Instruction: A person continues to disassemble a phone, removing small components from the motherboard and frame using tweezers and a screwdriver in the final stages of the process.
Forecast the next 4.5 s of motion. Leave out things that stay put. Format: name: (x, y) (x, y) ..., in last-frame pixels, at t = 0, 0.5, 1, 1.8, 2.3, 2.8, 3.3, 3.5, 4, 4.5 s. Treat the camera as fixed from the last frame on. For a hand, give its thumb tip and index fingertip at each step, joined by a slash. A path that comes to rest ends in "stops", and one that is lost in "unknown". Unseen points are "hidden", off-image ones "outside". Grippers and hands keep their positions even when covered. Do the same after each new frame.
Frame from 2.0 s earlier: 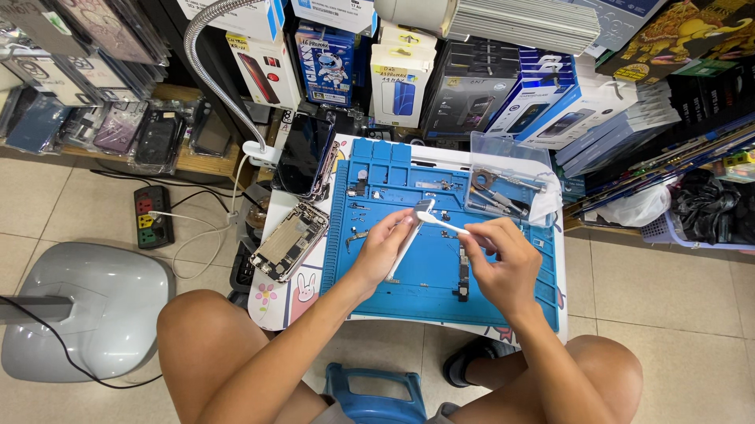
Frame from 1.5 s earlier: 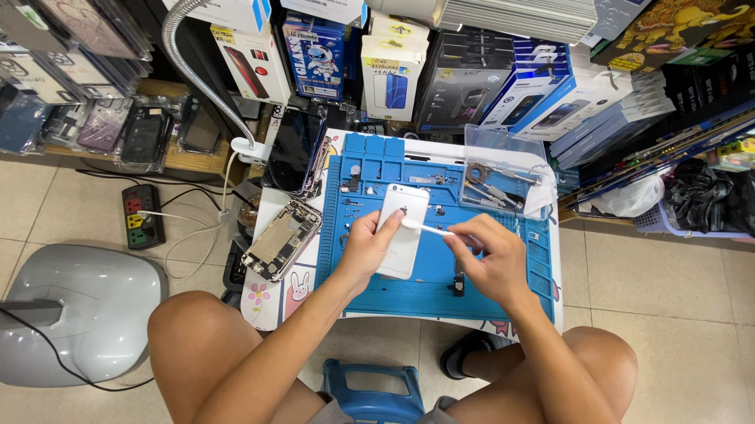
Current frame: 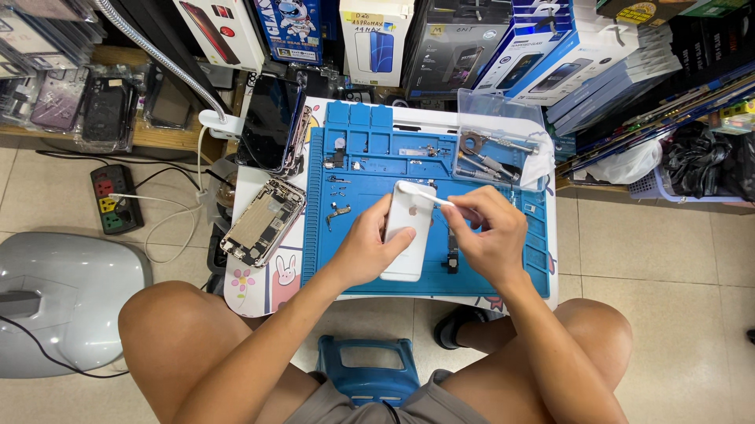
silver iPhone rear housing: (408, 232) (386, 217) (373, 208) (386, 221) (387, 225) (381, 224) (380, 228) (377, 227) (378, 227) (379, 210)
pink and white toothbrush: (447, 204) (440, 215) (418, 249) (419, 231) (427, 217) (428, 237) (430, 224) (428, 221) (430, 220) (423, 247)
left hand: (411, 233)/(417, 208) (375, 182)/(396, 166) (350, 173)/(370, 149) (368, 186)/(397, 169) (375, 189)/(402, 173) (390, 192)/(396, 173) (388, 192)/(393, 177) (386, 196)/(388, 177) (386, 198)/(384, 177) (374, 189)/(362, 168)
right hand: (444, 202)/(447, 200) (439, 213)/(440, 214) (416, 247)/(416, 247) (416, 229)/(416, 229) (424, 215)/(424, 215) (426, 236)/(424, 234) (428, 222)/(425, 223) (426, 220)/(426, 218) (430, 219)/(430, 217) (396, 250)/(399, 249)

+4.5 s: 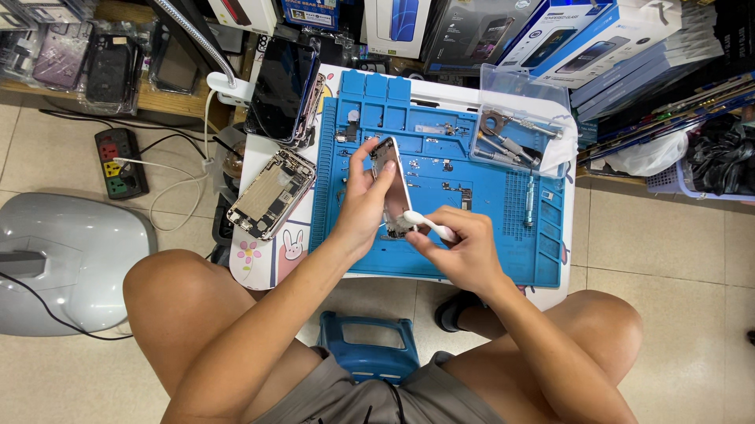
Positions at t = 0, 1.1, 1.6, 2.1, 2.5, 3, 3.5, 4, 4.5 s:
silver iPhone rear housing: (393, 187) (413, 206) stops
pink and white toothbrush: (439, 228) (454, 215) (446, 215) (560, 133) (559, 114) (533, 102) (532, 96) stops
silver precision screwdriver: (530, 201) (530, 201) (530, 201) (530, 201) (530, 201) (530, 201) (530, 201) (532, 199) (489, 210)
left hand: (390, 165)/(377, 142) (419, 230)/(424, 194) (411, 225)/(412, 201) (411, 220)/(412, 203) stops
right hand: (409, 230)/(413, 229) (457, 207)/(447, 205) (449, 213)/(443, 209) (563, 145)/(571, 139) (560, 121)/(562, 111) (545, 105)/(534, 96) (559, 136)/(560, 140) (526, 202)/(533, 200) (479, 203)/(477, 205)

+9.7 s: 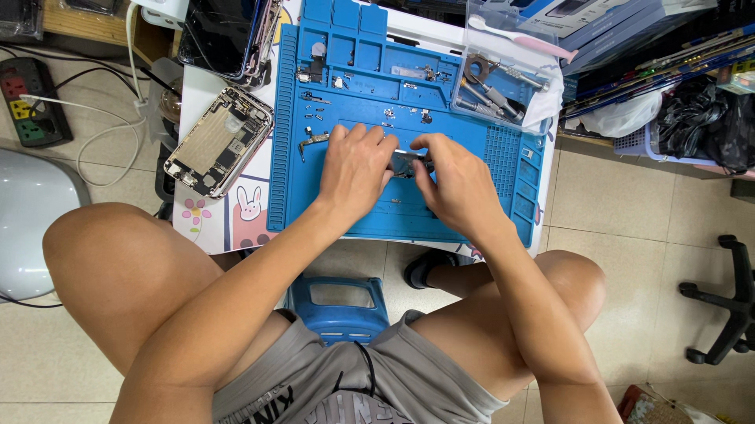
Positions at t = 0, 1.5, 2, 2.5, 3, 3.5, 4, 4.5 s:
right hand: (418, 162)/(414, 146) (416, 165)/(413, 151) (417, 161)/(415, 157) (415, 164)/(411, 146) (415, 169)/(419, 161) (421, 170)/(418, 152) (418, 170)/(413, 154) (418, 159)/(423, 160)

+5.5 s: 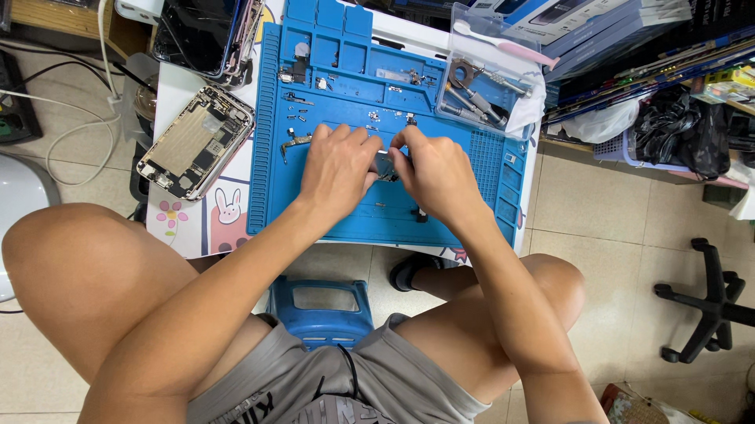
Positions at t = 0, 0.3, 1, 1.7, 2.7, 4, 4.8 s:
silver precision screwdriver: (403, 153) (408, 158) (399, 148) (392, 150) (395, 154) (397, 156) (416, 167)
right hand: (401, 152)/(398, 148) (403, 159)/(398, 146) (397, 144)/(397, 143) (395, 158)/(389, 148) (397, 156)/(388, 139) (394, 157)/(386, 145) (406, 170)/(406, 155)

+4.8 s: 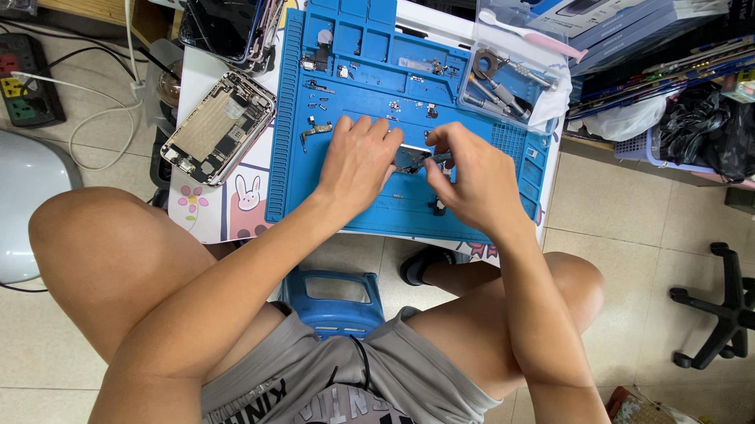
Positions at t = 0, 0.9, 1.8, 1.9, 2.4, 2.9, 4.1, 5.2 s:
right hand: (429, 162)/(430, 146) (430, 158)/(429, 163) (427, 159)/(430, 163) (428, 159)/(430, 163) (426, 157)/(429, 161) (426, 158)/(428, 163) (427, 157)/(430, 163) (420, 147)/(445, 177)

